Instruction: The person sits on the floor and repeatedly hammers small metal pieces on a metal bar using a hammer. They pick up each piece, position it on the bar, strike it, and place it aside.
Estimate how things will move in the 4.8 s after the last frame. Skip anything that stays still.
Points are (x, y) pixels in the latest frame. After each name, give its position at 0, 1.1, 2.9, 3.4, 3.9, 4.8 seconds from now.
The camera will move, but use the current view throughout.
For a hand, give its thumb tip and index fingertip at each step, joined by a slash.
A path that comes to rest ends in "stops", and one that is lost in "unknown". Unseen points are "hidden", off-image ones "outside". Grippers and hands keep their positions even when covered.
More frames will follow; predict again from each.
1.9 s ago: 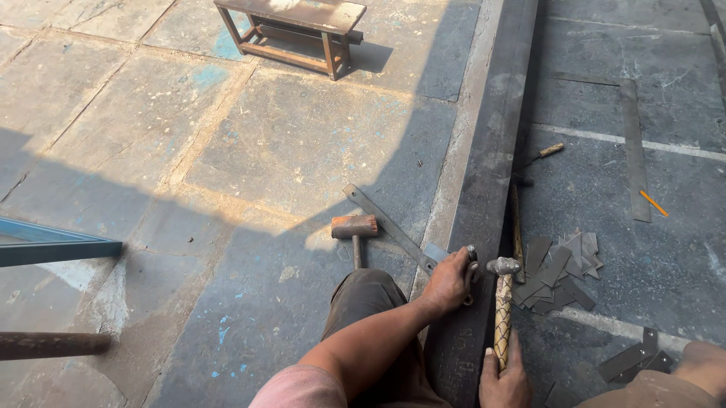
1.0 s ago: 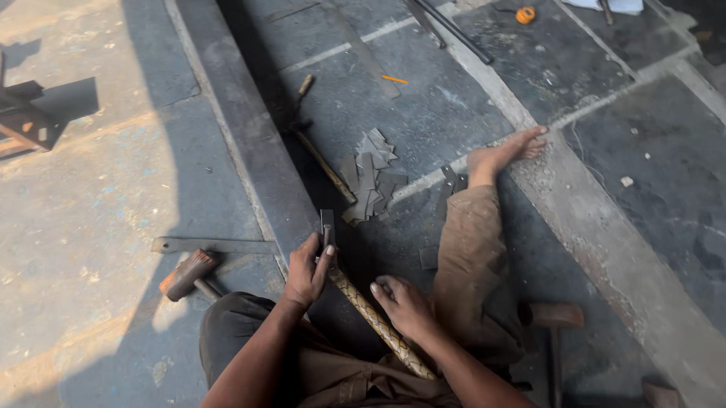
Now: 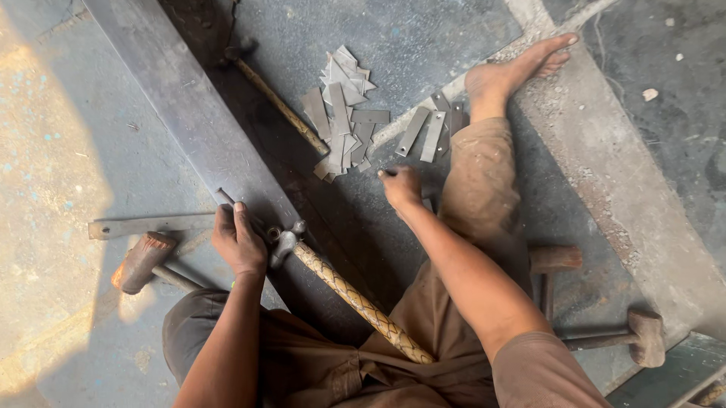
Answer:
steel punch: (228, 199) (235, 199) hidden (319, 252) (281, 254) (195, 257)
small flat metal strip: hidden (361, 270) hidden (403, 339) (370, 296) (317, 225)
left hand: (236, 204)/(243, 217) (242, 204)/(244, 214) (322, 252)/(309, 231) (337, 265)/(315, 256) (328, 265)/(318, 257) (201, 257)/(178, 253)
right hand: (376, 169)/(381, 172) (379, 278)/(389, 262) unknown

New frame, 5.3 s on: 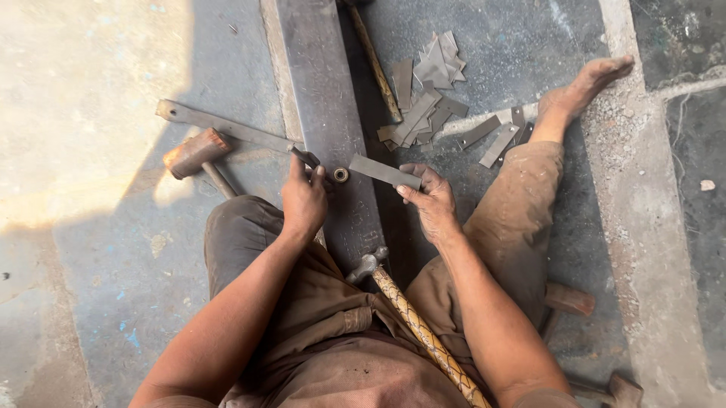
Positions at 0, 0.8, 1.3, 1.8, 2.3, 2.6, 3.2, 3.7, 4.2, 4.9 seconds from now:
ball-peen hammer with patterned yellow handle: (417, 329) (417, 329) (417, 329) (417, 329) (417, 329) (417, 329) (436, 301) (664, 321) outside (429, 268)
steel punch: (303, 156) (313, 137) (319, 141) (323, 144) (330, 147) (331, 143) (351, 146) (354, 146) (357, 147) (323, 132)
left hand: (319, 166)/(311, 155) (331, 146)/(328, 138) (336, 152)/(331, 140) (340, 155)/(335, 141) (343, 159)/(340, 146) (345, 158)/(341, 148) (350, 159)/(348, 146) (344, 158)/(350, 141) (347, 159)/(354, 143) (342, 143)/(332, 132)
right hand: (400, 189)/(402, 169) (388, 185)/(392, 162) (386, 184)/(389, 160) (386, 185)/(389, 161) (386, 185)/(389, 159) (399, 214)/(424, 183) (429, 303)/(446, 256) (527, 255)/(555, 242) outside/(676, 264) (431, 267)/(445, 227)

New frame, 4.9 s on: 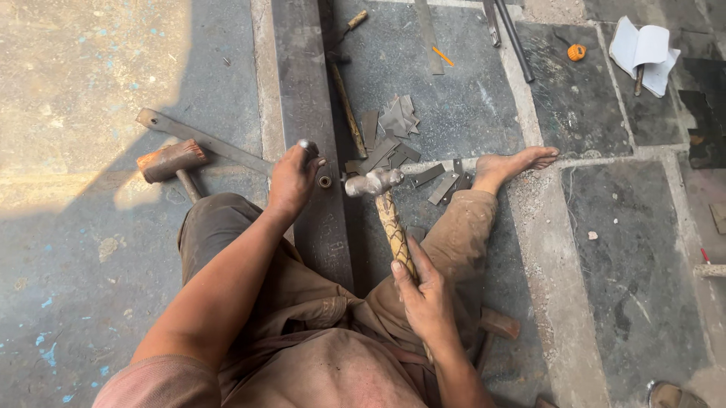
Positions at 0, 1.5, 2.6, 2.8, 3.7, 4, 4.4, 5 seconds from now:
ball-peen hammer with patterned yellow handle: (398, 244) (376, 326) stops
steel punch: (306, 150) (297, 157) (291, 159) (292, 157) (333, 182) (285, 154) (282, 174) (308, 165)
small flat metal strip: hidden (406, 216) hidden hidden hidden hidden (427, 213) (427, 213)
small flat metal strip: hidden hidden hidden hidden (382, 184) (372, 196) (354, 206) (351, 206)
left hand: (321, 161)/(314, 152) (307, 167)/(294, 171) (301, 170)/(288, 174) (302, 168)/(289, 173) (343, 187)/(324, 182) (299, 158)/(300, 166) (302, 181)/(293, 167) (322, 179)/(318, 168)
right hand: (392, 264)/(404, 234) (423, 211)/(421, 215) (410, 162)/(413, 159) (410, 169)/(413, 169) (391, 202)/(396, 197) (380, 215)/(386, 198) (364, 222)/(370, 204) (362, 219)/(367, 197)

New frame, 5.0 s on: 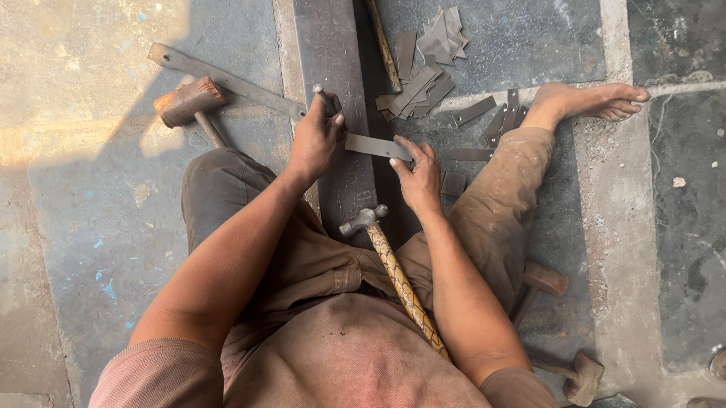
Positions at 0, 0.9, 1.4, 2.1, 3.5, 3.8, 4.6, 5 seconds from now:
ball-peen hammer with patterned yellow handle: (400, 283) (400, 283) (400, 283) (427, 263) (425, 182) (431, 211) (368, 201) (369, 225)
steel punch: (324, 100) (340, 111) (342, 111) (352, 114) (357, 119) (348, 110) (332, 83) (329, 78)
small flat metal strip: (378, 147) (376, 147) (377, 146) (382, 144) (379, 141) (375, 132) (321, 98) (319, 92)
left hand: (342, 116)/(337, 102) (350, 128)/(348, 119) (349, 130)/(349, 120) (353, 131)/(353, 119) (351, 131)/(364, 111) (339, 128)/(354, 110) (355, 93)/(340, 93) (364, 94)/(357, 75)
right hand: (391, 162)/(397, 136) (390, 163)/(396, 139) (392, 164)/(407, 133) (415, 263)/(423, 240) (431, 200)/(432, 158) (414, 231)/(441, 189) (556, 213)/(582, 193) (582, 52)/(647, 45)

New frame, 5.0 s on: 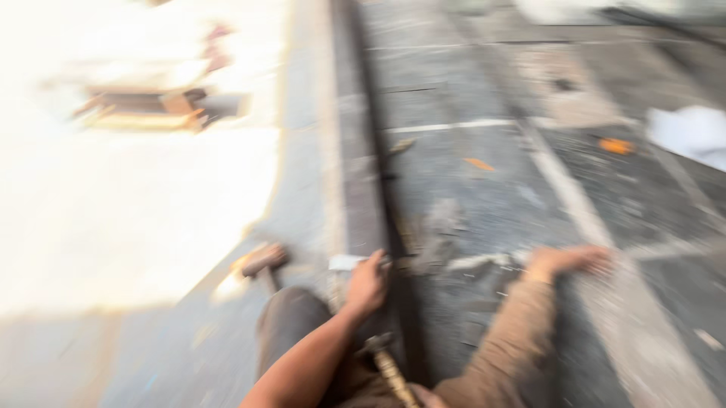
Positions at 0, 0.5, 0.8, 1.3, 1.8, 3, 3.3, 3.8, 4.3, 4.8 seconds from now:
ball-peen hammer with patterned yellow handle: (394, 376) (393, 378) outside stops
steel punch: (362, 253) (360, 248) (413, 293) (362, 253) (369, 262) (365, 261) (377, 277) (327, 279) (342, 261) (358, 270)
small flat metal strip: (354, 263) (376, 252) (415, 272) (487, 308) (481, 306) stops
small flat metal strip: hidden hidden hidden hidden hidden (424, 299) (416, 300) (403, 308) (408, 306) (397, 309)
left hand: (387, 264)/(382, 251) (366, 261)/(368, 253) (407, 295)/(409, 286) (371, 257)/(358, 263) (370, 262)/(359, 268) (380, 277)/(357, 275) (387, 295)/(371, 285) (337, 286)/(328, 272) (355, 274)/(349, 261) (364, 285)/(360, 272)
right hand: (544, 235)/(590, 230) (478, 291)/(507, 268) (426, 330)/(443, 297) (475, 319)/(489, 310) (433, 278)/(440, 275) (430, 318)/(431, 309) (426, 317)/(426, 304) (418, 322)/(418, 307) (415, 322)/(418, 301) (408, 323)/(410, 300)

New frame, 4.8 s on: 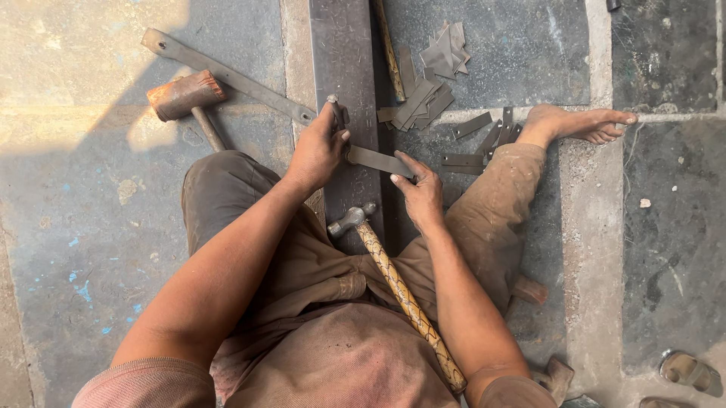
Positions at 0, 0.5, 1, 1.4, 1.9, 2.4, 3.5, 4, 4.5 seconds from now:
ball-peen hammer with patterned yellow handle: (402, 295) (402, 295) (402, 295) (402, 295) (402, 295) (403, 295) (502, 217) (471, 220) (456, 227)
steel punch: (337, 111) (343, 118) (341, 119) (342, 120) (344, 124) (358, 137) stops
left hand: (344, 133)/(340, 114) (350, 141)/(346, 125) (350, 140)/(346, 123) (350, 142)/(346, 127) (351, 145)/(348, 136) (354, 151)/(358, 132) (349, 153)/(362, 128) stops
right hand: (391, 178)/(396, 152) (389, 180)/(393, 155) (390, 178)/(393, 153) (388, 179)/(392, 154) (388, 179)/(392, 154) (377, 270)/(384, 239) (490, 241)/(508, 194) (475, 239)/(469, 208) (437, 221)/(455, 182)

